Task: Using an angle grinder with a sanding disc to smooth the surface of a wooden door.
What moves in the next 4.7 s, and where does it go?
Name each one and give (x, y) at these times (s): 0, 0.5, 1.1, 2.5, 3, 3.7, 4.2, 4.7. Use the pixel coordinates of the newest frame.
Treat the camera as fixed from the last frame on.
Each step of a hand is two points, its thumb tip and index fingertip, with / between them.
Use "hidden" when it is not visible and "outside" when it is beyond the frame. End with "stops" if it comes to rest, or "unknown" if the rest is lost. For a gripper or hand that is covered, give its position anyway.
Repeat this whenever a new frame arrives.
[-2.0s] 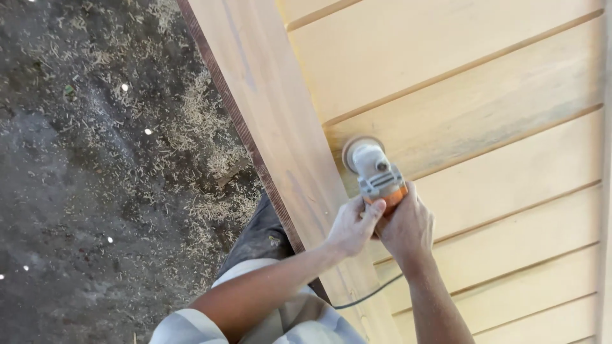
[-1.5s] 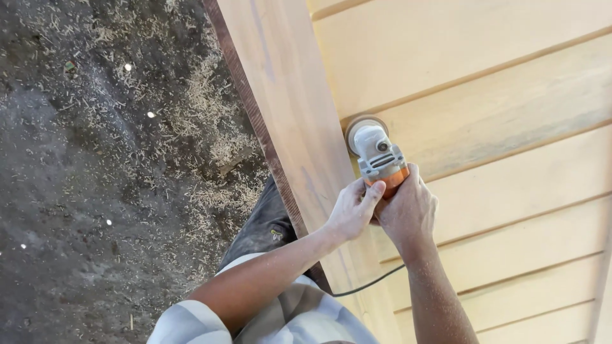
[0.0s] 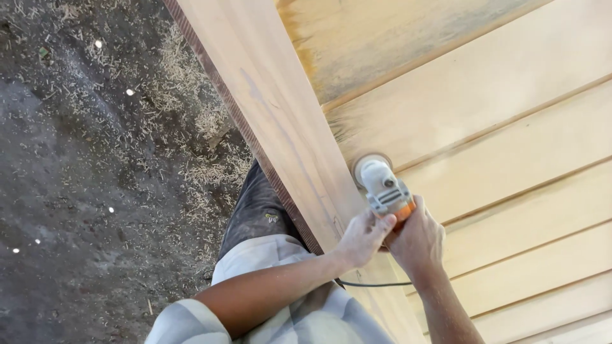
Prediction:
orange and grey angle grinder: (389, 198) (377, 157) (480, 97) (471, 153) outside (482, 146) (383, 175) (486, 102)
left hand: (391, 212)/(395, 208) (382, 179)/(386, 180) (488, 111)/(483, 122) (482, 168)/(473, 166) outside/(602, 126) (493, 160)/(478, 165) (391, 193)/(396, 181) (374, 136)/(374, 107)
right hand: (378, 216)/(405, 203) (373, 180)/(397, 168) (470, 118)/(497, 108) (466, 176)/(490, 161) (579, 120)/(608, 116) (463, 166)/(486, 157) (382, 193)/(403, 179) (452, 127)/(472, 118)

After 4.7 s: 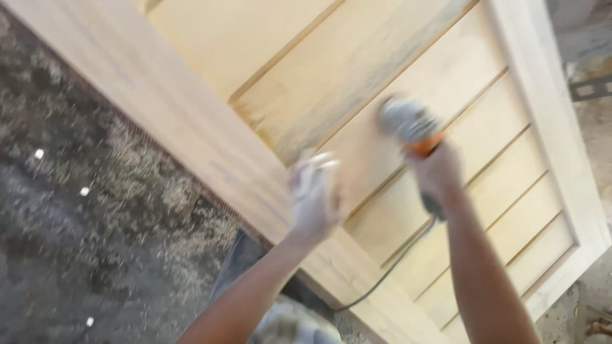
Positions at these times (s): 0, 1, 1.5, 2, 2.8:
orange and grey angle grinder: (419, 132) (383, 175) (394, 237) (381, 239) (464, 219)
left hand: (343, 186)/(336, 164) (295, 176)/(267, 156) (301, 196)/(285, 188) (389, 255)/(384, 254) (473, 231)/(448, 232)
right hand: (401, 158)/(413, 146) (387, 193)/(400, 173) (392, 262)/(410, 241) (379, 262)/(401, 248) (458, 238)/(471, 225)

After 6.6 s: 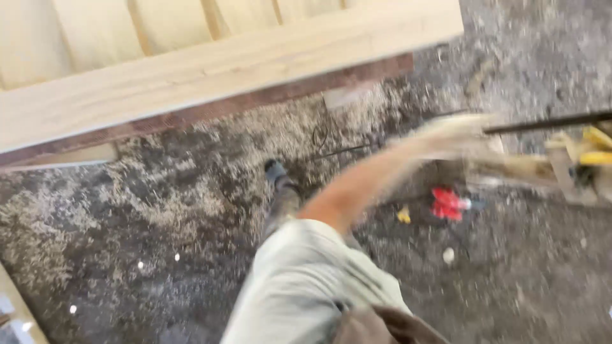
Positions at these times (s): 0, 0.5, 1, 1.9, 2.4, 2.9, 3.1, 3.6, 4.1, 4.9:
orange and grey angle grinder: hidden hidden outside (218, 8) (200, 2) outside outside outside outside (158, 2)
left hand: (427, 136)/(440, 119) (347, 50)/(339, 35) (290, 36)/(291, 34) (225, 11)/(237, 12) outside outside outside outside outside outside/(171, 3)

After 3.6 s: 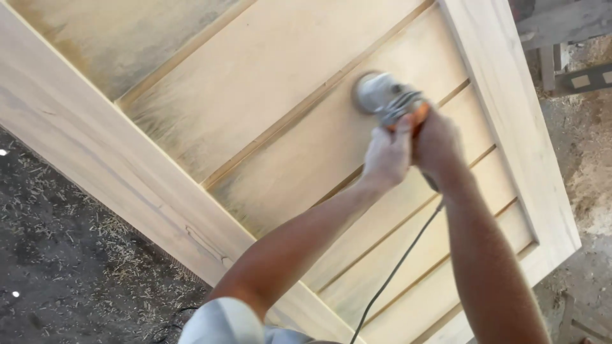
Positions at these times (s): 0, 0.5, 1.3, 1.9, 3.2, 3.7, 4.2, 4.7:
orange and grey angle grinder: (403, 108) (386, 145) (280, 193) (293, 185) (418, 91) (406, 143) (301, 233) (391, 209)
left hand: (406, 117)/(391, 131) (390, 154)/(376, 168) (280, 212)/(288, 196) (293, 202)/(298, 203) (423, 96)/(405, 115) (408, 152)/(387, 165) (307, 252)/(306, 229) (398, 230)/(385, 227)
right hand: (393, 133)/(410, 114) (370, 165)/(382, 149) (282, 217)/(302, 196) (287, 203)/(310, 187) (405, 108)/(423, 91) (393, 155)/(402, 145) (309, 250)/(319, 230) (381, 235)/(400, 214)

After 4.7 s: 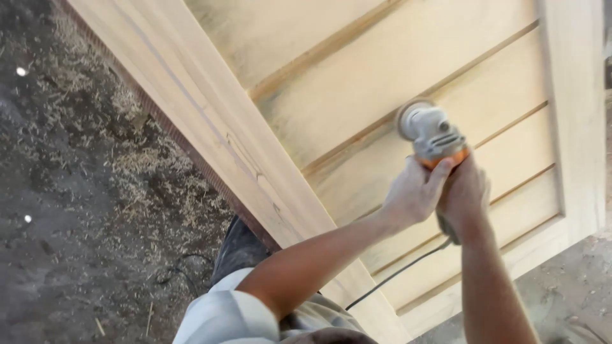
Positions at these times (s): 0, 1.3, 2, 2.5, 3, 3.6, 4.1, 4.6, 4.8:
orange and grey angle grinder: (440, 145) (393, 178) (357, 195) (444, 153) (542, 99) (395, 196) (438, 193) (549, 124) (535, 119)
left hand: (449, 161)/(427, 167) (395, 191)/(381, 194) (365, 213)/(360, 192) (455, 165)/(442, 167) (555, 106)/(512, 123) (403, 213)/(395, 192) (448, 210)/(441, 192) (561, 134)/(514, 148) (544, 128)/(500, 142)
right hand: (424, 171)/(447, 153) (384, 197)/(405, 187) (364, 217)/(377, 194) (447, 168)/(460, 153) (522, 114)/(535, 105) (397, 216)/(416, 190) (438, 213)/(452, 191) (522, 145)/(541, 132) (509, 136)/(528, 125)

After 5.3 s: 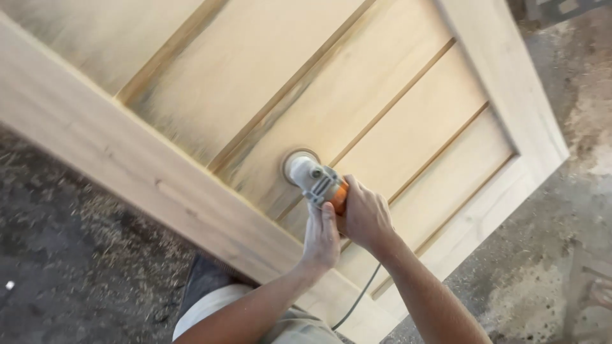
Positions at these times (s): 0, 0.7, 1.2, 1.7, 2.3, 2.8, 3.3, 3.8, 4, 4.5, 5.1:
orange and grey angle grinder: (322, 186) (321, 236) (352, 251) (324, 244) (357, 263) (415, 193) (337, 226) (423, 143) (449, 120) (487, 114) (466, 154)
left hand: (328, 202)/(322, 183) (325, 253)/(324, 243) (356, 269)/(350, 260) (329, 262)/(330, 251) (364, 281)/(360, 266) (423, 207)/(406, 202) (345, 245)/(345, 225) (431, 157)/(416, 166) (458, 129)/(435, 142) (500, 128)/(493, 130) (478, 159)/(465, 156)
right hand: (327, 210)/(339, 185) (321, 254)/(339, 237) (351, 270)/(365, 253) (325, 264)/(341, 247) (360, 278)/(372, 261) (406, 212)/(422, 197) (346, 248)/(356, 221) (416, 163)/(432, 145) (435, 136)/(453, 118) (468, 131)/(481, 119) (464, 155)/(467, 150)

